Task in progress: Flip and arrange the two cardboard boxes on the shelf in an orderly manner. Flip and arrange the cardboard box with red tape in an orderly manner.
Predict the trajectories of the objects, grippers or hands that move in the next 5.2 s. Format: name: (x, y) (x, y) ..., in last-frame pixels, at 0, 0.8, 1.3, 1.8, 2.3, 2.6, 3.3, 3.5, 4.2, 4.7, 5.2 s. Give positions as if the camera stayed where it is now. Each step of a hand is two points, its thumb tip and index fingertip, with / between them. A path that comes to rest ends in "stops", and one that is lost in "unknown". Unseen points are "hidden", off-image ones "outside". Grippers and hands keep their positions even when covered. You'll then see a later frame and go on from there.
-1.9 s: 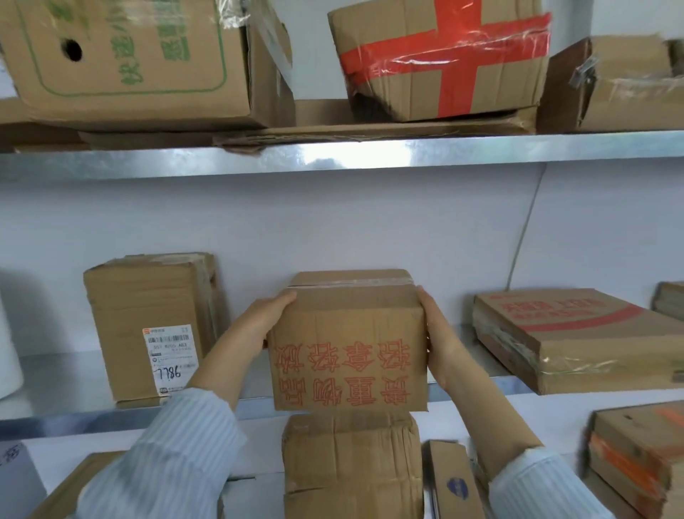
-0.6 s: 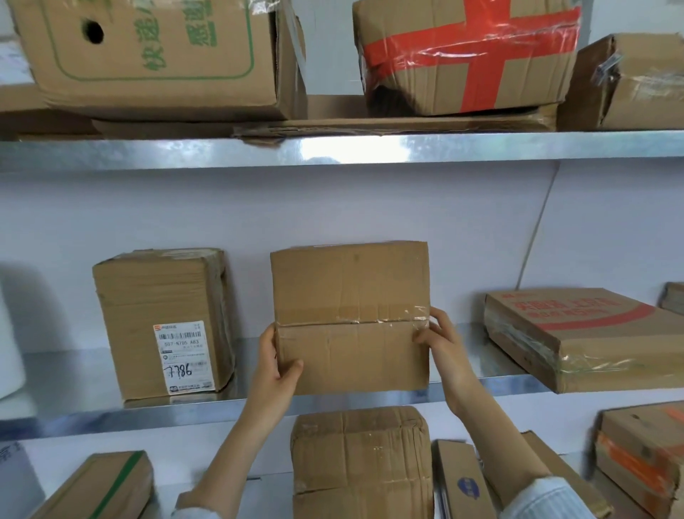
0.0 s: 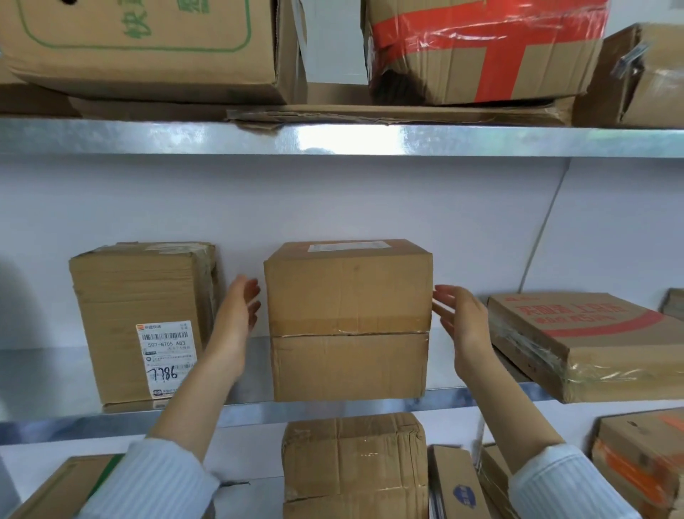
cardboard box with red outlined characters: (348, 320) (354, 330) (356, 343) (374, 314) (358, 317) (349, 333) (353, 326) (350, 323) stops
left hand: (244, 277)/(260, 279) (280, 260)/(281, 264) (303, 253)/(295, 262) (340, 321)/(327, 260) (317, 379)/(277, 296) (317, 376)/(288, 314) (322, 368)/(294, 313) (326, 376)/(291, 315) (482, 349)/(470, 312) (572, 364)/(563, 337) (604, 326)/(581, 306)
right hand: (448, 288)/(431, 286) (428, 253)/(424, 273) (406, 270)/(419, 280) (430, 300)/(418, 269) (430, 320)/(421, 248) (406, 346)/(398, 276) (403, 343)/(397, 286) (405, 347)/(402, 287) (540, 330)/(525, 289) outside/(668, 299) outside/(671, 303)

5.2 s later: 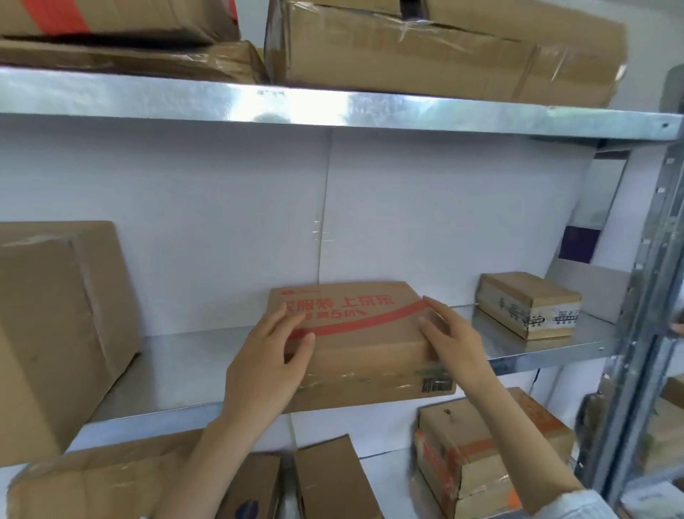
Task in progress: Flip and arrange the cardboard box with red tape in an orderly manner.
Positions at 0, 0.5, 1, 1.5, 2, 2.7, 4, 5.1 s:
flat JD cardboard box with red stripe: (358, 342) (355, 340) (346, 340) (365, 263) (333, 272) (321, 291) (309, 299) (290, 303)
left hand: (310, 330)/(307, 305) (318, 338)/(304, 318) (361, 399)/(392, 325) (405, 330)/(317, 282) (357, 322)/(294, 303) (257, 293)/(223, 266) (253, 310)/(242, 298) (420, 308)/(437, 303)
right hand: (422, 318)/(421, 295) (424, 321)/(429, 304) (449, 317)/(443, 304) (439, 306)/(435, 300) (406, 313)/(396, 301) (395, 300)/(392, 279) (368, 297)/(385, 274) (524, 302)/(508, 294)

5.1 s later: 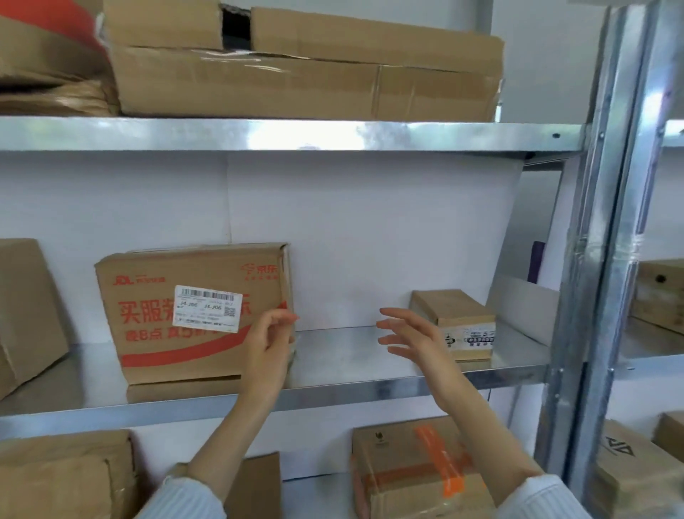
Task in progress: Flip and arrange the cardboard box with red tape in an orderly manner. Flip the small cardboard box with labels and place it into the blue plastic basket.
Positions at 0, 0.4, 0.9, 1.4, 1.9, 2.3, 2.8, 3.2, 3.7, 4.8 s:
small cardboard box with handwritten label: (454, 324) (454, 324) (453, 324) (447, 322) (443, 319) (427, 320) (412, 314) (425, 309) (423, 310) (87, 349)
left hand: (284, 324)/(298, 319) (388, 343)/(408, 332) (445, 317)/(440, 295) (490, 313)/(455, 301) (478, 311)/(446, 300) (415, 293)/(430, 310) (377, 292)/(389, 305) (429, 294)/(399, 295) (417, 309)/(405, 313) outside/(27, 378)
right hand: (392, 321)/(380, 312) (492, 309)/(484, 299) (501, 316)/(492, 313) (494, 320)/(480, 332) (489, 331)/(478, 323) (466, 314)/(470, 305) (458, 305)/(452, 291) (465, 288)/(470, 277) (463, 296)/(445, 297) (115, 323)/(108, 320)

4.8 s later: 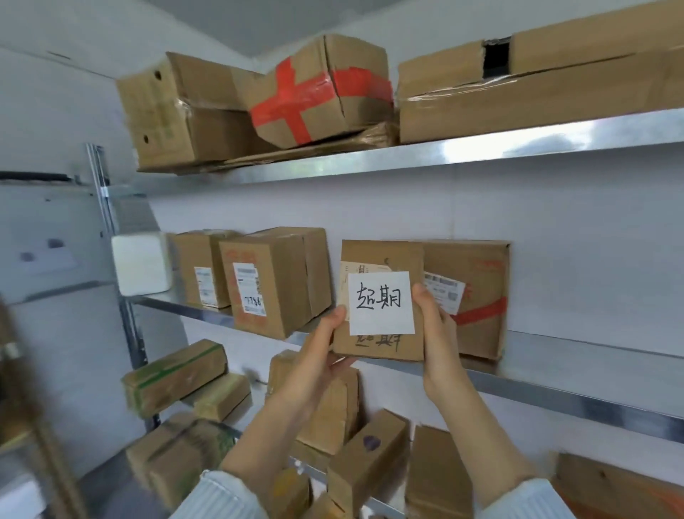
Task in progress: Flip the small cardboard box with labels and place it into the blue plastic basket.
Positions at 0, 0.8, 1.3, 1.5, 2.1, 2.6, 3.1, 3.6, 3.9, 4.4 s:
small cardboard box with handwritten label: (379, 301) outside outside outside outside outside outside outside outside outside
left hand: (346, 310)/(362, 309) outside outside outside outside outside outside outside outside outside
right hand: (410, 286)/(398, 284) (14, 328)/(14, 332) outside outside outside outside outside outside outside outside

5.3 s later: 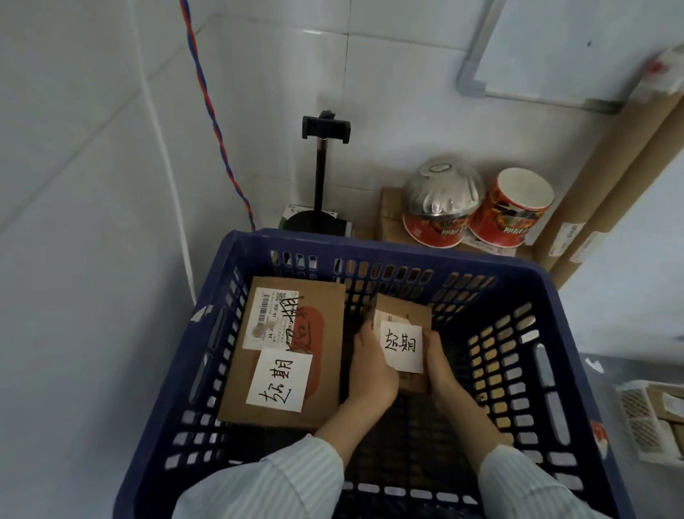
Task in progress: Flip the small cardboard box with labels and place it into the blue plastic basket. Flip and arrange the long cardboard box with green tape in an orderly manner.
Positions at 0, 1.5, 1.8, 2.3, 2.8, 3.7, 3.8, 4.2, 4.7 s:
small cardboard box with handwritten label: (400, 342) (389, 355) (376, 355) (376, 355) hidden hidden hidden hidden hidden
left hand: (390, 360)/(371, 315) (386, 338)/(404, 314) (515, 396)/(550, 377) unknown
right hand: (425, 333)/(399, 343) (481, 334)/(465, 328) outside unknown

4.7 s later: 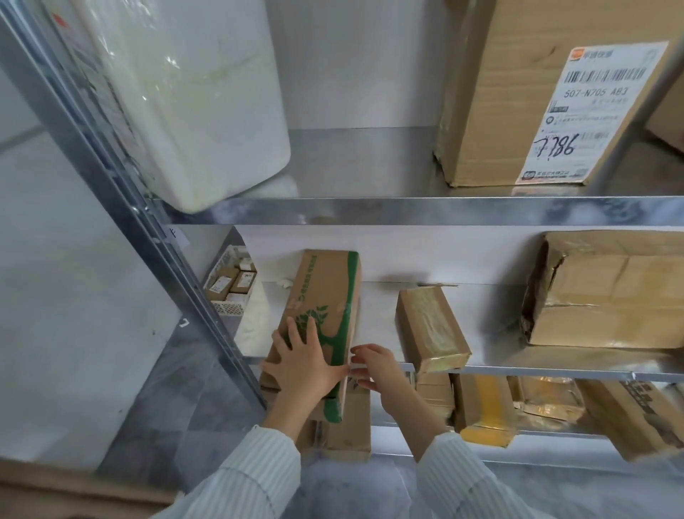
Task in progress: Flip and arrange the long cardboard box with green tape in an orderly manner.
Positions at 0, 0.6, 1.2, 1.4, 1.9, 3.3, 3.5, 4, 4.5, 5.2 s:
long cardboard box with green stripe: (318, 326) (317, 326) (325, 329) (322, 329) (314, 326) (322, 336) (310, 334) (307, 302) (297, 286) (289, 285)
left hand: (356, 359)/(307, 313) (318, 356)/(287, 311) (293, 343)/(291, 334) (287, 340)/(291, 335) (276, 326)/(275, 297) (299, 336)/(291, 336) (292, 336)/(287, 330) (274, 325)/(268, 284) (269, 315)/(265, 275) (271, 313)/(245, 285)
right hand: (360, 353)/(351, 353) (346, 351)/(341, 358) (346, 327)/(345, 330) (340, 326)/(341, 331) (320, 328)/(333, 328) (333, 334)/(343, 318) (322, 339)/(336, 315) (320, 332)/(332, 288) (305, 311)/(323, 270) (301, 314)/(320, 282)

